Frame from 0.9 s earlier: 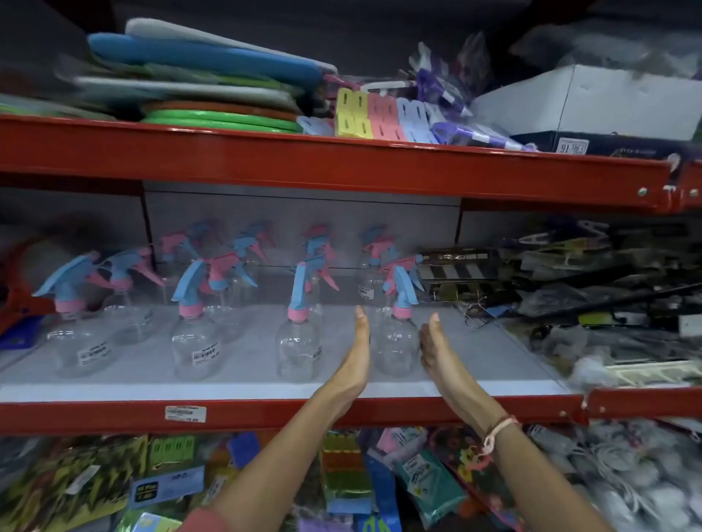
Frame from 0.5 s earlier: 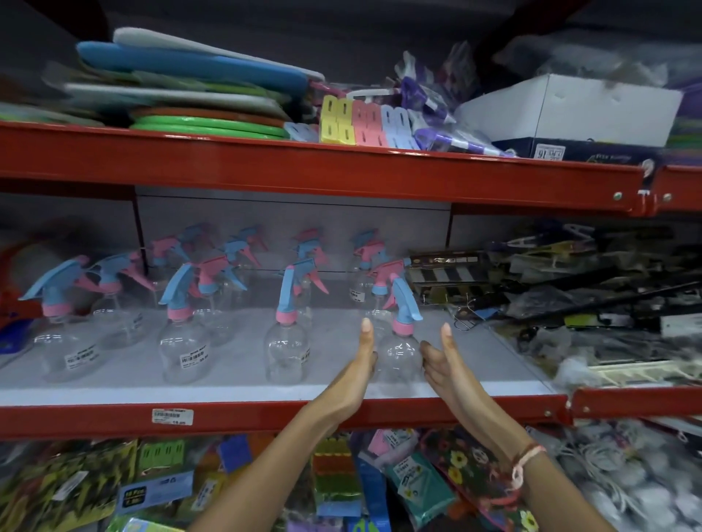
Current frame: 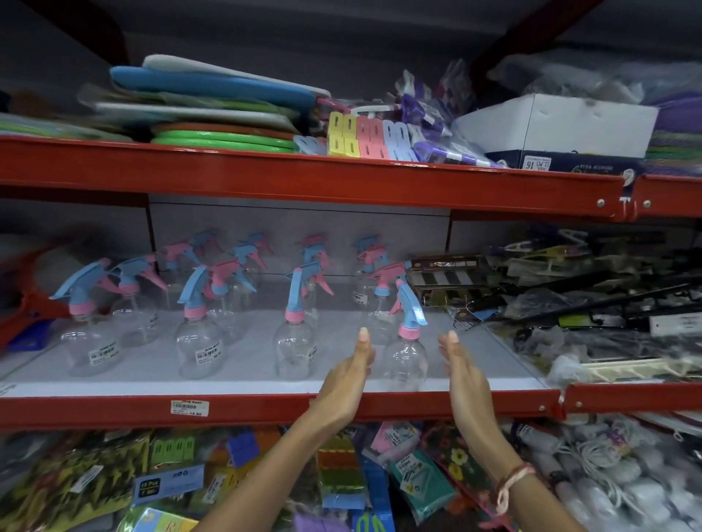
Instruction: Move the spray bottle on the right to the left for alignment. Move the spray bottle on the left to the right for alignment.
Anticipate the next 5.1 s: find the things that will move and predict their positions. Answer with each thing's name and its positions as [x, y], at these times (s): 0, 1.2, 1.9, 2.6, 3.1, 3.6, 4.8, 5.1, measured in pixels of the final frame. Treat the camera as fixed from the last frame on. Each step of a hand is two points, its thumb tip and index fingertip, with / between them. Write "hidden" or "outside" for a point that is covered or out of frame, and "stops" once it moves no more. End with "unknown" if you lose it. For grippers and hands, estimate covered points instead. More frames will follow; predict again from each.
clear spray bottle with blue and pink trigger: [294, 331] [295, 346] [302, 346] stops
clear spray bottle with blue and pink trigger: [197, 329] [197, 329] [197, 329] [186, 343] stops
clear spray bottle with blue and pink trigger: [87, 325] [87, 325] [87, 325] [87, 325] [87, 325] [87, 325] [87, 325] [80, 341]
left hand: [365, 332]/[381, 347] [244, 327]/[281, 349] [117, 313]/[154, 320] [105, 321]/[160, 331] [75, 336]/[143, 350] outside/[21, 319] outside/[20, 361] outside/[41, 360]
right hand: [452, 337]/[434, 334] [327, 331]/[319, 346] [227, 323]/[226, 333] [194, 329]/[215, 340] [185, 335]/[209, 340] [99, 324]/[118, 331] [87, 314]/[120, 325] [71, 310]/[98, 318]

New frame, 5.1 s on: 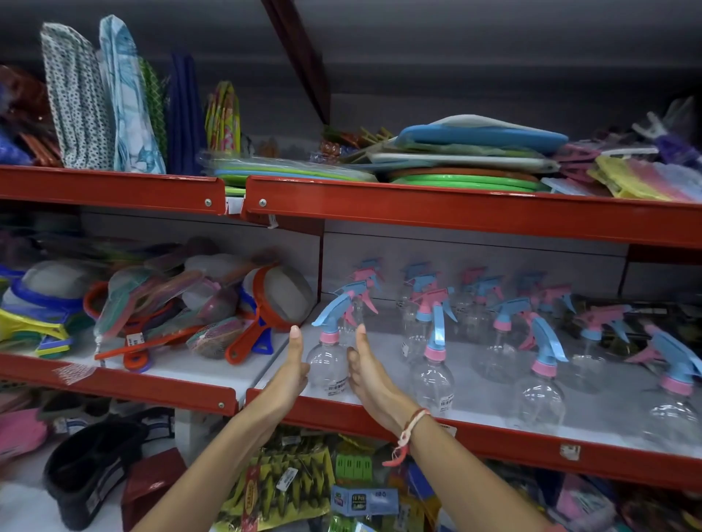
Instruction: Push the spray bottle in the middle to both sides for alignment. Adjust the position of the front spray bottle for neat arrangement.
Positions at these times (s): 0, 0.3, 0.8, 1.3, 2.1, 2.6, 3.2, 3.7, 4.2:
clear spray bottle with blue and pink trigger: [541, 385] [541, 385] [541, 385] [541, 385] [541, 385] [541, 385] [539, 386] [540, 383] [559, 384]
left hand: [298, 325]/[313, 366] [300, 326]/[325, 358] [299, 324]/[306, 342] [391, 355]/[409, 376] [411, 334]/[412, 364] [433, 348]/[447, 362] [519, 366]/[519, 388] [510, 354]/[505, 370] [536, 379]/[554, 380]
right hand: [359, 325]/[349, 333] [364, 333]/[353, 340] [374, 341]/[361, 350] [502, 358]/[469, 369] [483, 350]/[456, 360] [544, 367]/[488, 378] [591, 354]/[539, 370] [608, 368]/[550, 385] [698, 399]/[620, 395]

